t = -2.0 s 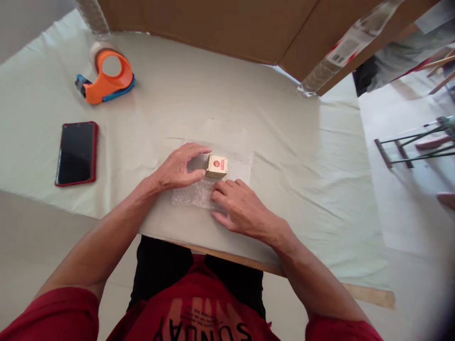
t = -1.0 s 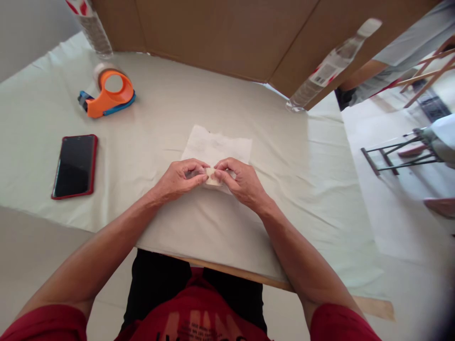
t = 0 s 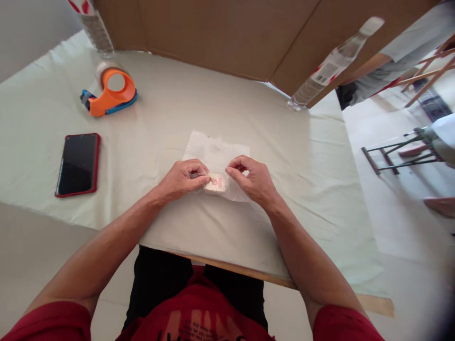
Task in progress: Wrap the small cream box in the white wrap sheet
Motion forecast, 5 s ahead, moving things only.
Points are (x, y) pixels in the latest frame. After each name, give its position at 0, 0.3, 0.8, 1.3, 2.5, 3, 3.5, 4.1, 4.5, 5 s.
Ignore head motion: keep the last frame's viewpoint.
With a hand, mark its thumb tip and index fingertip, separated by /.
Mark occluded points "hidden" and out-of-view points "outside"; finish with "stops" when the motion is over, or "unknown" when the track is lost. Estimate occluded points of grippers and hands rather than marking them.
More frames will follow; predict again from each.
white bubble wrap sheet: (217, 166) (217, 162) (218, 161) (218, 165) (222, 166) (235, 167) (231, 173) (227, 172) (227, 173) (231, 173)
left hand: (209, 178)/(203, 182) (209, 177)/(202, 181) (209, 176)/(203, 180) (193, 192)/(196, 169) (201, 178)/(194, 177) (208, 186)/(214, 181) (209, 183)/(215, 180) (209, 183)/(213, 179) (214, 186)/(216, 186) (219, 189)/(222, 189)
right hand: (228, 168)/(229, 172) (215, 190)/(213, 193) (212, 190)/(211, 187) (209, 190)/(208, 185) (204, 188)/(201, 178) (215, 191)/(206, 170) (250, 194)/(250, 184) (232, 176)/(243, 161) (236, 182)/(243, 157) (232, 179)/(238, 158)

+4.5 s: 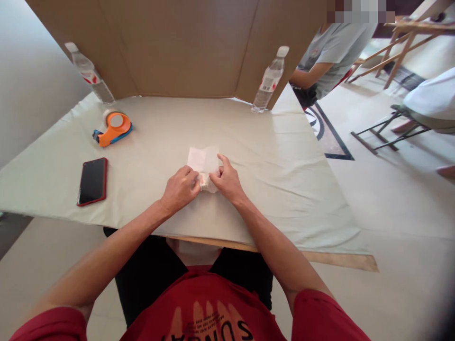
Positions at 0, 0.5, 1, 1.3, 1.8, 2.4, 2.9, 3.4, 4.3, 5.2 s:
white bubble wrap sheet: (204, 169) (206, 167) (201, 161) (200, 161) (201, 166) (202, 167) (203, 166) (201, 179) (199, 183) (198, 176)
left hand: (194, 180)/(197, 179) (199, 181)/(201, 181) (199, 181)/(200, 171) (199, 179)/(200, 172) (198, 178)/(204, 173) (199, 177)/(205, 174) (199, 178)/(202, 174) (200, 180)/(198, 164) (190, 188)/(203, 171) (196, 172)/(197, 170)
right hand: (212, 174)/(216, 155) (204, 170)/(210, 156) (204, 186)/(200, 162) (205, 186)/(195, 163) (214, 165)/(214, 156) (202, 160)/(206, 158) (201, 159)/(201, 158) (201, 178)/(195, 177) (204, 189)/(194, 178) (195, 182)/(201, 161)

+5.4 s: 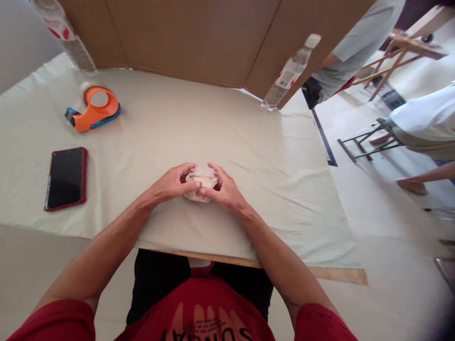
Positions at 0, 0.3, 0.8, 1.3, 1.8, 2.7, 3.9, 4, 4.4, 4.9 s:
right hand: (198, 190)/(206, 163) (198, 185)/(208, 161) (206, 183)/(211, 167) (204, 187)/(206, 170) (203, 186)/(204, 169) (204, 184)/(205, 168) (213, 172)/(212, 175) (211, 171)/(211, 174) (205, 172)/(202, 163) (205, 173)/(202, 165)

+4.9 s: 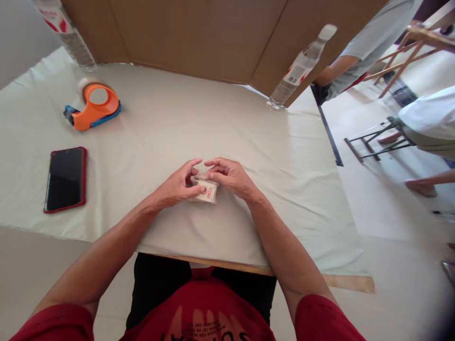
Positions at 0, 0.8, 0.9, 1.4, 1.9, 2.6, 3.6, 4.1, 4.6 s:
left hand: (206, 188)/(202, 161) (207, 186)/(205, 167) (207, 186)/(205, 170) (206, 187)/(201, 181) (204, 184)/(197, 181) (203, 185)/(197, 181) (194, 178)/(195, 170) (198, 187)/(202, 175) (198, 186)/(202, 164)
right hand: (208, 175)/(205, 166) (206, 173)/(209, 178) (206, 174)/(208, 178) (209, 180)/(206, 185) (204, 196)/(201, 184) (203, 196)/(201, 179) (198, 205)/(204, 171) (202, 198)/(206, 171) (201, 197)/(204, 169)

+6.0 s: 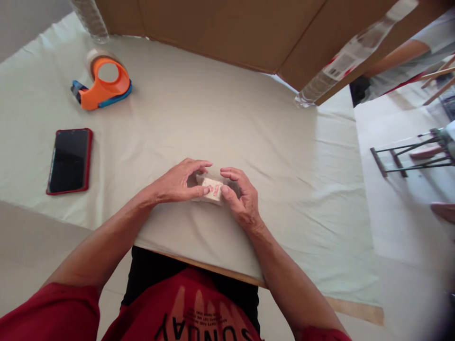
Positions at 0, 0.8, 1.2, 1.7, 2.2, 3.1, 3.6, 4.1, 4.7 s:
white bubble wrap sheet: (212, 187) (206, 189) (208, 187) (209, 189) (215, 185) (208, 193) (205, 180) (214, 172) (215, 167)
left hand: (207, 190)/(212, 166) (209, 203)/(217, 165) (212, 194)/(216, 170) (214, 197)/(222, 167) (214, 200)/(217, 160) (208, 177)/(212, 174) (201, 166)/(207, 158) (194, 158)/(199, 148) (192, 161)/(190, 166)
right hand: (223, 186)/(220, 176) (224, 164)/(222, 166) (211, 180)/(212, 181) (213, 168)/(213, 174) (227, 157)/(224, 162) (238, 153)/(240, 168) (224, 164)/(226, 173) (233, 154)/(227, 161) (232, 157)/(231, 157)

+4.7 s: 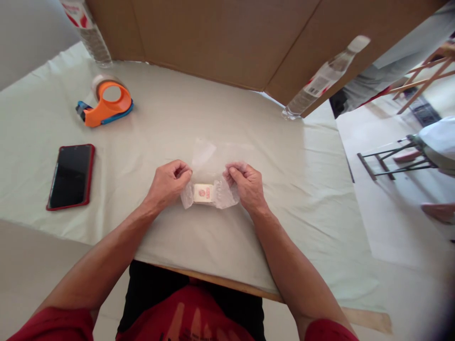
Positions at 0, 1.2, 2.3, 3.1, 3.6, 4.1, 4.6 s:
small cream box with red logo: (204, 194) (204, 194) (267, 189) (263, 183) (263, 183) (257, 176) (212, 179)
white bubble wrap sheet: (213, 177) (213, 187) (211, 193) stops
left hand: (190, 172)/(188, 176) (195, 176)/(197, 174) (205, 210)/(206, 177) (205, 199)/(209, 178) (205, 207)/(208, 180) (205, 205)/(209, 170) (204, 204)/(204, 160)
right hand: (228, 167)/(227, 167) (220, 218)/(222, 227) (259, 188)/(260, 177) (214, 188)/(216, 173) (250, 176)/(247, 166) (255, 184)/(259, 168) (213, 188)/(211, 168)

